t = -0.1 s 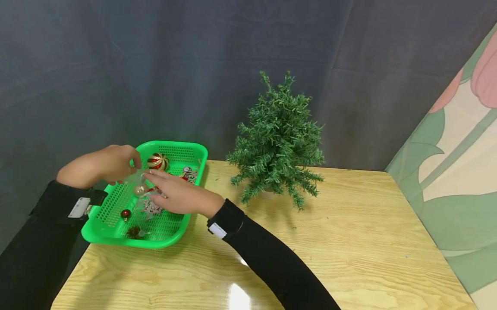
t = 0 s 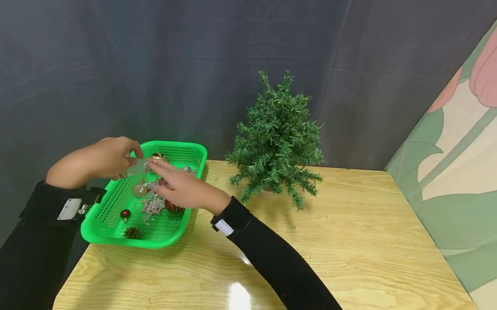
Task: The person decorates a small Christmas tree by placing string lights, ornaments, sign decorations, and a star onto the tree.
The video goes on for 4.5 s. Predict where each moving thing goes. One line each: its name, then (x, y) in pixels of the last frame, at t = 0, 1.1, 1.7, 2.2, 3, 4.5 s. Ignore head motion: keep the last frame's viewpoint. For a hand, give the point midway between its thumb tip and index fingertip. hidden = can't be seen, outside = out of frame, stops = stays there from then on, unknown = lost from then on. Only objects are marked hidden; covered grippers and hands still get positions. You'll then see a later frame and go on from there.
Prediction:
clear string lights with battery box: (140, 175) (242, 201) (246, 234) (262, 220) (299, 226) (306, 237)
left hand: (146, 161) (225, 169) (243, 196) (252, 190) (231, 196) (245, 195)
right hand: (154, 174) (262, 201) (277, 229) (254, 247) (323, 193) (317, 160)

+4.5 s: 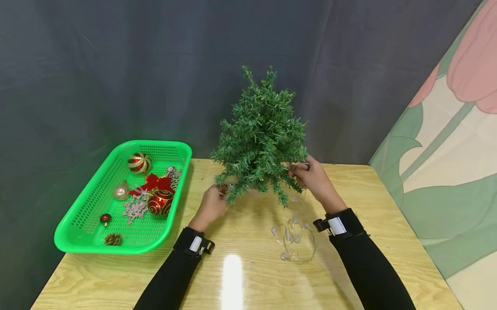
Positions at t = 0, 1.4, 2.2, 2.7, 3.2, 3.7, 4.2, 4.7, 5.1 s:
clear string lights with battery box: (294, 234) (285, 229) (253, 208) (268, 209) (269, 210) (266, 196) (260, 178) (251, 191) (250, 201)
left hand: (232, 194) (294, 207) (249, 222) (268, 209) (274, 203) (247, 208) (217, 181) (218, 185) (226, 201)
right hand: (303, 157) (306, 164) (308, 168) (306, 175) (279, 204) (302, 186) (323, 170) (315, 171) (309, 168)

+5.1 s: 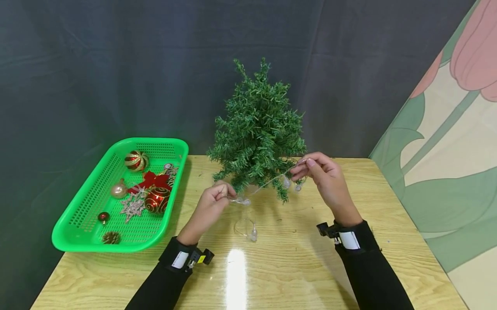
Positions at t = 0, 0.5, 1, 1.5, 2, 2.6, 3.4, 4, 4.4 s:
clear string lights with battery box: (250, 198) (245, 202) (243, 206) (241, 209) (252, 198) (250, 193) (257, 133) (265, 93) (278, 71)
left hand: (226, 200) (226, 190) (227, 182) (238, 186) (259, 215) (199, 202) (166, 140) (189, 56) (217, 24)
right hand: (308, 162) (295, 185) (292, 189) (256, 210) (268, 183) (325, 196) (346, 131) (338, 126) (340, 119)

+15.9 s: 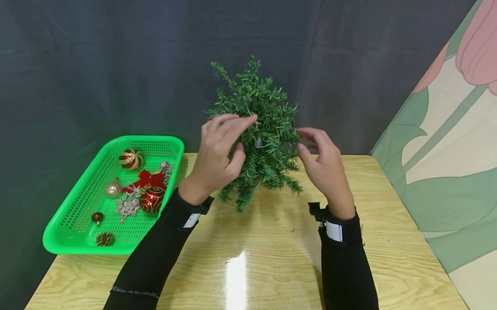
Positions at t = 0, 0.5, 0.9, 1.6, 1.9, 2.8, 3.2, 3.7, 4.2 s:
clear string lights with battery box: (257, 133) (244, 137) stops
large red ball ornament with gold swirls: (152, 200) (152, 200) (152, 200) (152, 200) (152, 201) (158, 185) (187, 195) (202, 192) (210, 190)
left hand: (253, 131) (244, 127) (227, 132) (163, 183) (172, 192) (174, 181) (203, 185) (216, 179) (223, 181)
right hand: (305, 137) (308, 150) (311, 165) (298, 194) (292, 197) (272, 207) (222, 189) (215, 177) (226, 180)

